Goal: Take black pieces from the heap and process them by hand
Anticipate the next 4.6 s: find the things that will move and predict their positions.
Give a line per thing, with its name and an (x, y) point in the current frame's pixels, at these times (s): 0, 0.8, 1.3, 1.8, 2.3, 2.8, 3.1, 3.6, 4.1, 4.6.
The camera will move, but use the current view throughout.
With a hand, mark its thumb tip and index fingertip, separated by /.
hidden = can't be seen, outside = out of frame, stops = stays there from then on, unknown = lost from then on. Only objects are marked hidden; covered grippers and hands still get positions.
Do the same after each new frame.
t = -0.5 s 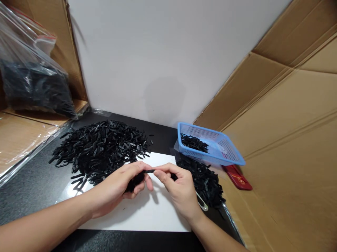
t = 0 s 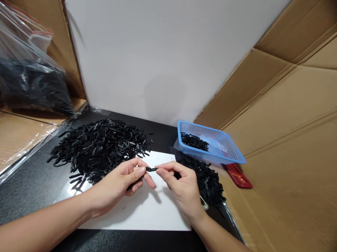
handful of black pieces: (134, 183) (127, 185) (129, 181) (130, 177) (131, 174) (132, 174) (133, 173) (134, 178) (132, 174) (133, 178)
left hand: (151, 164)/(150, 176) (151, 166)/(144, 180) (151, 165)/(146, 177) (151, 166)/(151, 174) (152, 170)/(148, 185) (150, 173)/(144, 183) (148, 175)/(143, 186) (154, 174)/(145, 185) (152, 170)/(144, 184) (154, 175)/(143, 187)
right hand: (157, 169)/(155, 171) (154, 173)/(150, 166) (152, 173)/(149, 169) (156, 173)/(151, 172) (153, 176)/(148, 171) (154, 172)/(149, 176) (156, 169)/(151, 171) (185, 164)/(181, 168) (157, 175)/(152, 173) (157, 175)/(151, 177)

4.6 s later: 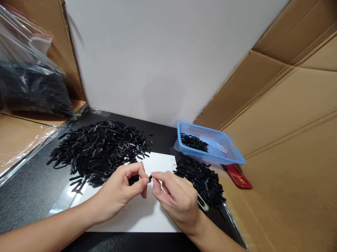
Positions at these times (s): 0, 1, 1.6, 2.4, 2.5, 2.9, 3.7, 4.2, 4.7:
small bunch of black pieces: hidden hidden (178, 181) (175, 178) (174, 178) (173, 176) stops
left hand: (154, 176)/(144, 189) (152, 172)/(142, 183) (151, 169)/(143, 182) (142, 181)/(150, 160) (143, 180)/(148, 157) (145, 182)/(153, 168) (150, 166)/(151, 173) (150, 166)/(151, 165) (150, 168)/(148, 172)
right hand: (158, 176)/(151, 179) (181, 162)/(175, 163) (157, 176)/(152, 175) (149, 175)/(139, 168) (146, 177)/(136, 173) (155, 170)/(151, 171) (160, 167)/(162, 176) (161, 166)/(166, 175) (153, 169)/(151, 167)

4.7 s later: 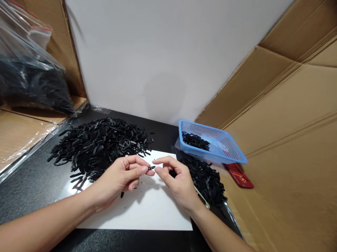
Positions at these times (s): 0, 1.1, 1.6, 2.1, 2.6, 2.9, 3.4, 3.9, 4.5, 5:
small bunch of black pieces: (173, 173) (171, 176) (173, 178) (174, 176) (173, 178) (172, 178) (171, 180) (175, 176) (171, 180) (174, 178)
left hand: (151, 166)/(149, 170) (155, 171)/(149, 175) (153, 168)/(148, 177) (152, 162)/(150, 171) (149, 164)/(150, 163) (151, 164)/(148, 168) (150, 164)/(145, 168) (150, 162)/(144, 168) (151, 169)/(153, 167) (149, 160)/(144, 173)
right hand: (154, 167)/(152, 165) (167, 160)/(168, 170) (154, 174)/(147, 169) (155, 172)/(151, 169) (180, 168)/(174, 170) (171, 161)/(163, 166) (154, 171)/(150, 173) (159, 170)/(156, 170) (155, 174)/(148, 168) (157, 170)/(153, 169)

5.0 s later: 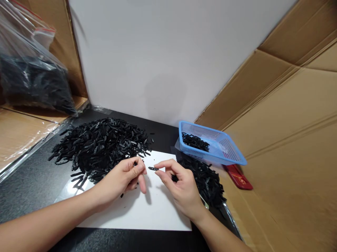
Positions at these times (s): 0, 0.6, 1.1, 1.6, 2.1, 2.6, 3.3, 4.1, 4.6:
left hand: (150, 160)/(144, 173) (153, 166)/(153, 175) (153, 167)/(150, 174) (153, 165)/(151, 173) (154, 167)/(151, 175) (150, 161)/(143, 171) (150, 163)/(145, 172) (148, 168)/(148, 163) (149, 168)/(148, 158)
right hand: (158, 170)/(154, 169) (159, 169)/(156, 170) (159, 169)/(155, 171) (158, 169)/(155, 172) (157, 172)/(154, 172) (194, 167)/(192, 172) (152, 173)/(149, 174) (158, 172)/(155, 170) (160, 170)/(158, 168)

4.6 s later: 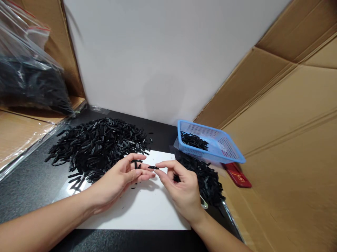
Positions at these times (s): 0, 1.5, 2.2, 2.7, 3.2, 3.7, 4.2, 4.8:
small bunch of black pieces: (176, 178) (171, 176) (173, 174) (174, 174) (168, 172) (168, 173) (171, 175) (170, 179)
left hand: (147, 168)/(146, 158) (140, 179)/(147, 159) (147, 169)/(143, 168) (147, 164)/(144, 163) (148, 167)/(141, 165) (156, 179)/(151, 192) (151, 171)/(147, 176) (148, 162)/(146, 172)
right hand: (157, 170)/(155, 168) (153, 170)/(148, 169) (155, 169)/(151, 166) (156, 168)/(155, 171) (166, 159)/(169, 168) (155, 166)/(162, 178) (166, 159)/(169, 173) (151, 173)/(148, 174)

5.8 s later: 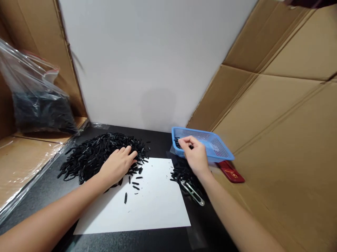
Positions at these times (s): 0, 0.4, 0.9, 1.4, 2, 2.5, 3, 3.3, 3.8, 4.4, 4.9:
small bunch of black pieces: (184, 148) (191, 135) hidden hidden hidden hidden hidden hidden hidden hidden hidden
handful of black pieces: hidden (131, 143) (143, 158) (150, 213) (133, 175) (142, 188) (137, 176) (138, 176) (139, 178) (141, 180) (142, 182)
left hand: (136, 158)/(134, 161) (134, 143)/(129, 151) (146, 149)/(140, 161) (163, 175)/(156, 192) (145, 159)/(143, 167) (154, 169)/(152, 183) (151, 169)/(147, 182) (151, 169)/(149, 183) (154, 174)/(150, 182) (153, 173)/(151, 188) (153, 177)/(150, 189)

